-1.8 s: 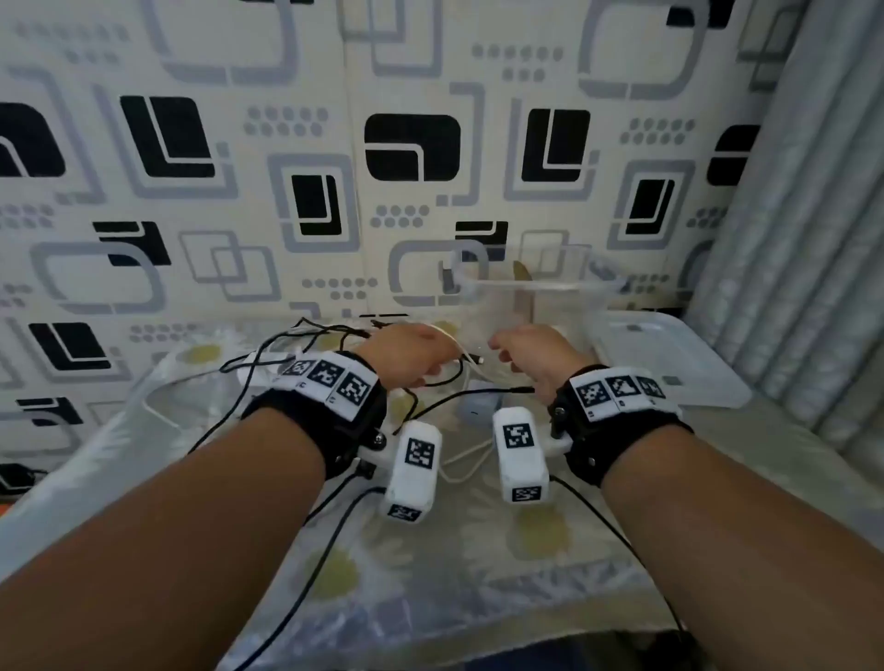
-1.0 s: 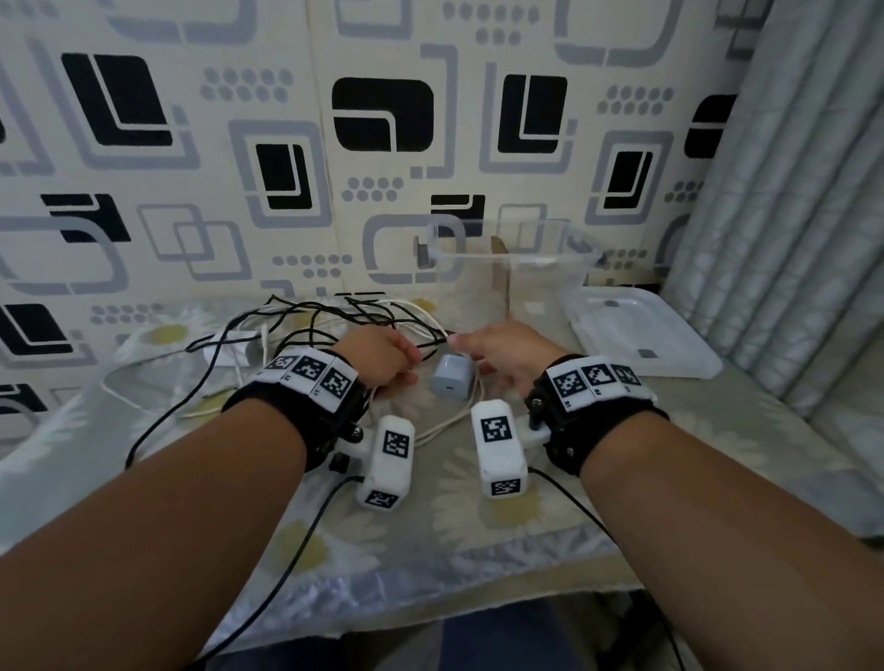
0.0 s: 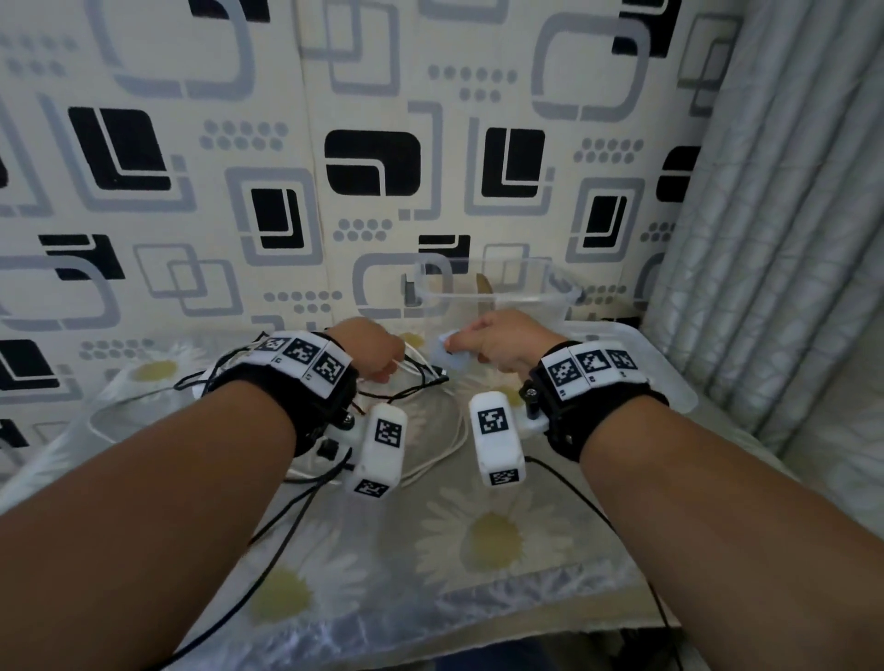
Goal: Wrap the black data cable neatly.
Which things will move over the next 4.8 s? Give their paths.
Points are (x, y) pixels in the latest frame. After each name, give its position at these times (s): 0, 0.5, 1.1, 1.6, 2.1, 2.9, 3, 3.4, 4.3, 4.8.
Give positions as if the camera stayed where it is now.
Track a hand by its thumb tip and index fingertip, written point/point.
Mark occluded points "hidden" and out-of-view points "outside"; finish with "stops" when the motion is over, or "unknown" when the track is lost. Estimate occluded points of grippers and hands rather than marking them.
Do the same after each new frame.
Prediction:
light blue charger block: (447, 351) (498, 265) (523, 279) (525, 340) hidden hidden hidden hidden (528, 347) (528, 347)
left hand: (400, 347)/(400, 352) (464, 252)/(461, 260) (495, 299)/(485, 303) (498, 367)/(492, 357) (500, 376)/(496, 363) (500, 374)/(496, 361) (501, 372)/(497, 360) (500, 370)/(497, 359) (489, 296)/(490, 296) (494, 293)/(493, 294)
right hand: (442, 339)/(463, 344) (491, 258)/(509, 268) (519, 285)/(534, 285) (518, 339)/(545, 338) (516, 354)/(528, 340) (512, 342)/(534, 349) (512, 338)/(530, 339) (522, 339)/(529, 328) (519, 279)/(537, 303) (516, 274)/(526, 309)

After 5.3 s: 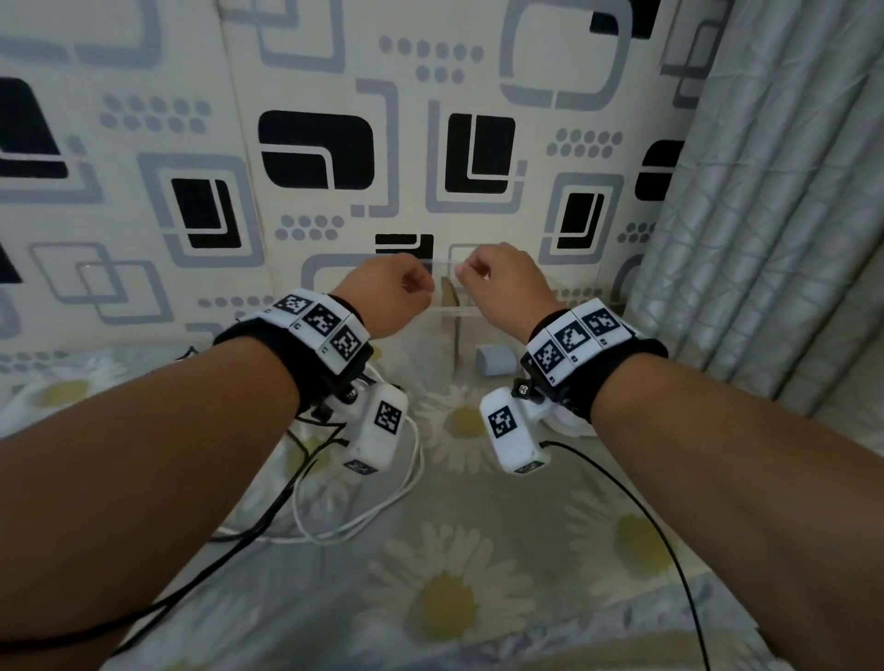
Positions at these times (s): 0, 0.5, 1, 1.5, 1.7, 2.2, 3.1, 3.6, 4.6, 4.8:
black data cable: (196, 368) (196, 368) (196, 368) (308, 413) (295, 397) (272, 389) (201, 325) (134, 261) (157, 338) (173, 354)
left hand: (426, 292)/(428, 289) (352, 386)/(336, 393) (321, 441)/(324, 435) (310, 404)/(316, 386) (291, 374)/(298, 363) (264, 421)/(239, 427) (72, 230)/(110, 219) outside/(19, 92) (116, 289)/(108, 267) (126, 273)/(130, 269)
right hand: (457, 262)/(465, 280) (383, 340)/(387, 354) (363, 402)/(352, 398) (338, 384)/(337, 376) (330, 349)/(335, 350) (362, 289)/(369, 304) (416, 250)/(410, 258) (403, 249)/(400, 245) (353, 210)/(350, 209) (332, 215)/(325, 222)

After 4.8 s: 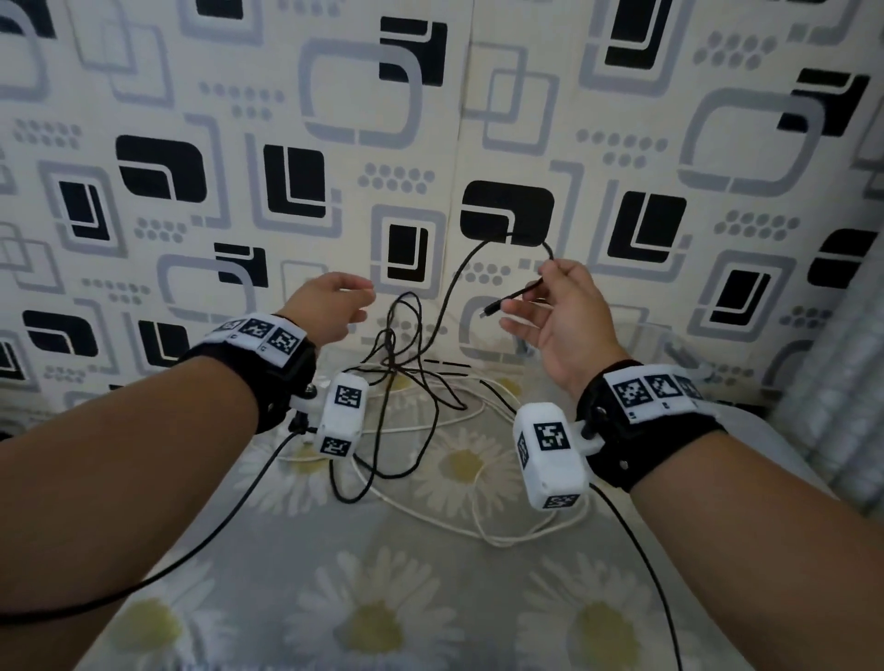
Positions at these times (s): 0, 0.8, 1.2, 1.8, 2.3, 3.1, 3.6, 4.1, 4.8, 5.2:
black data cable: (405, 353) (409, 372) (401, 361) (401, 353) (404, 371) (413, 379) (417, 360) (443, 354) (433, 359) (400, 370)
left hand: (371, 288)/(373, 286) (458, 293)/(460, 305) (433, 238)/(462, 269) (315, 189)/(332, 220) (338, 270)/(364, 277) (414, 306)/(424, 355) (411, 286)/(391, 316) (384, 232)/(369, 267) (355, 235)/(349, 268) (358, 254)/(354, 283)
right hand: (543, 264)/(538, 269) (436, 315)/(438, 322) (423, 343)/(416, 325) (449, 364)/(447, 368) (428, 362)/(420, 357) (416, 324)/(431, 313) (477, 339)/(463, 297) (473, 329)/(466, 324) (455, 350)/(454, 358) (416, 379)/(413, 382)

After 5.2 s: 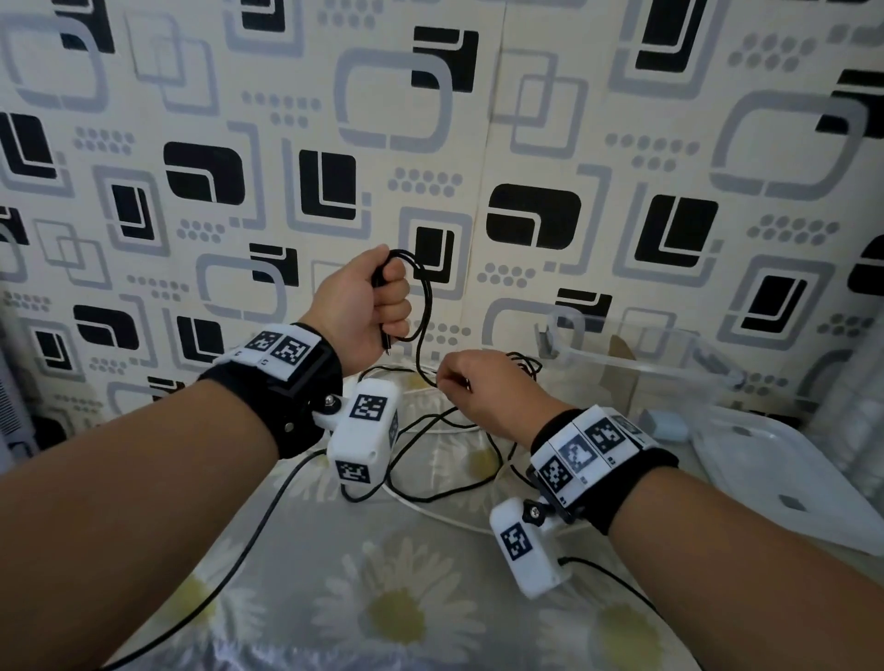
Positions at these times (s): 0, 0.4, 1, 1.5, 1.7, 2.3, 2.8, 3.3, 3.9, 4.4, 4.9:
black data cable: (425, 367) (423, 372) (439, 375) (458, 387) (472, 389) (484, 360) (472, 342) (460, 328) (470, 298) (464, 343) (469, 338)
left hand: (389, 253)/(386, 280) (413, 275)/(421, 295) (453, 325)/(461, 349) (471, 351)/(451, 382) (467, 354)/(456, 395) (461, 323)/(445, 365) (430, 271)/(428, 316) (399, 248)/(409, 296) (362, 274)/(374, 312) (393, 283)/(400, 321) (409, 259)/(415, 302)
right hand: (442, 376)/(438, 379) (443, 389)/(424, 383) (439, 373)/(460, 367) (441, 372)/(471, 354) (451, 374)/(494, 348) (449, 368)/(454, 391) (491, 349)/(542, 322) (465, 390)/(486, 376) (525, 319)/(543, 341) (492, 344)/(479, 330) (403, 410)/(393, 371)

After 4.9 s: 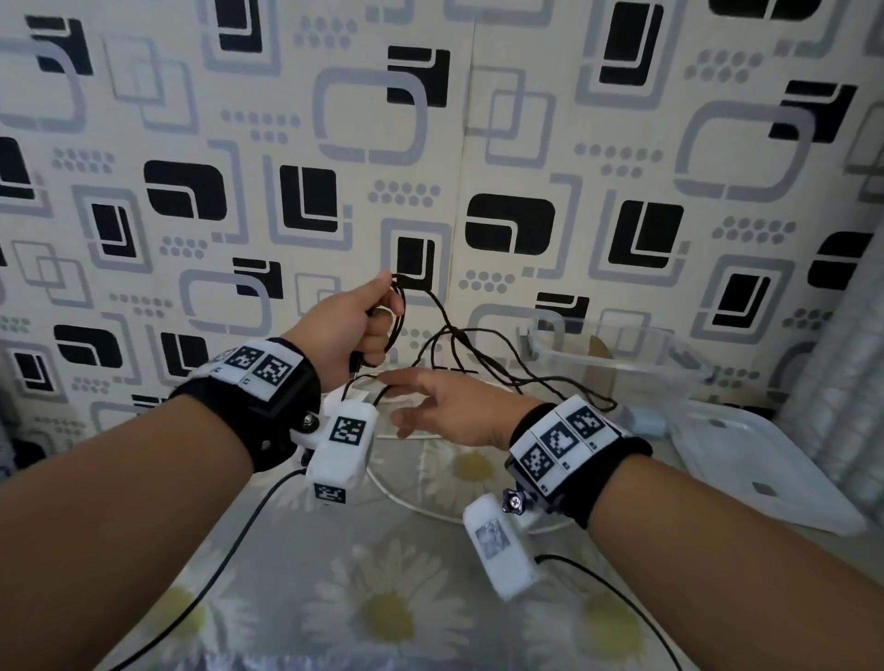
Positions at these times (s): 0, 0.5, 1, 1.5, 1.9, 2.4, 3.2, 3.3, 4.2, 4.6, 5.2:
black data cable: (449, 343) (484, 313) (435, 301) (408, 327) (387, 351) (401, 352) (407, 385) (421, 385) (439, 395) (474, 384) (482, 381)
left hand: (388, 269)/(395, 310) (389, 241)/(396, 285) (371, 275)/(362, 308) (350, 273)/(346, 298) (348, 282)/(344, 298) (383, 293)/(382, 301) (415, 332)/(422, 353) (421, 345)/(423, 365) (432, 389)/(410, 396) (355, 342)/(348, 377) (298, 323)/(302, 363)
right hand: (388, 415)/(377, 378) (434, 354)/(470, 302) (466, 320)/(472, 286) (442, 377)/(437, 365) (429, 412)/(393, 370) (448, 413)/(404, 373) (423, 407)/(414, 378) (425, 392)/(418, 366) (462, 351)/(465, 356) (516, 346)/(515, 350) (555, 339)/(562, 358)

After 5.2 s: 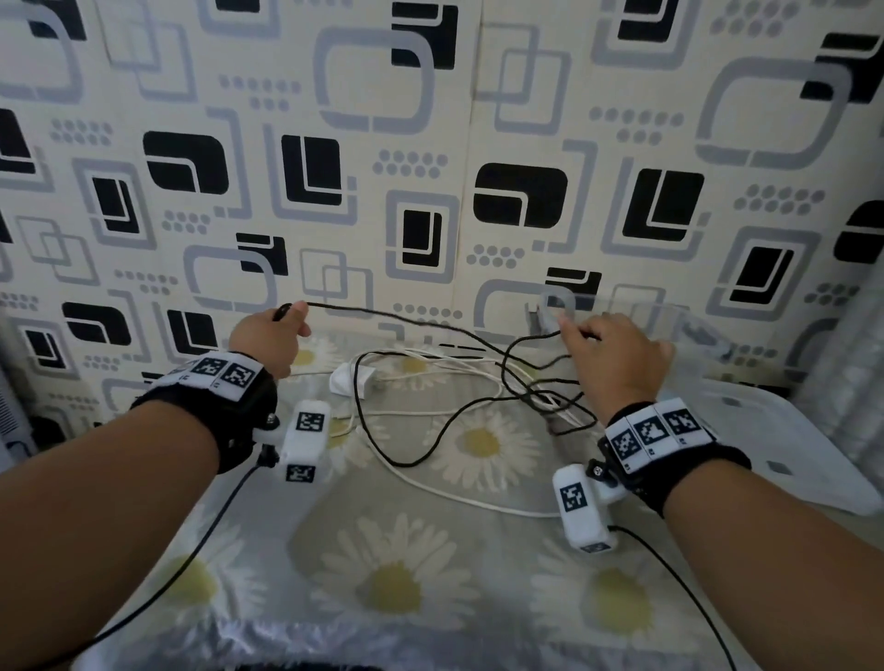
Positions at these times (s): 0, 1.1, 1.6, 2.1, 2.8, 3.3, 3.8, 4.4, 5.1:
black data cable: (490, 357) (345, 305) (403, 322) (399, 292) (398, 327) (409, 349) (419, 358) (439, 360) (436, 346)
left hand: (302, 297)/(307, 339) (343, 264)/(325, 302) (398, 275)/(365, 312) (360, 248)/(354, 288) (356, 293)/(363, 323) (401, 305)/(402, 319) (429, 320)/(428, 340) (451, 337)/(447, 363) (452, 346)/(439, 342)
right hand: (566, 313)/(573, 333) (430, 277)/(423, 289) (465, 258)/(462, 274) (453, 340)/(464, 331) (449, 384)/(430, 373) (438, 386)/(415, 375) (430, 372)/(439, 366) (438, 365)/(462, 359) (485, 316)/(473, 337)

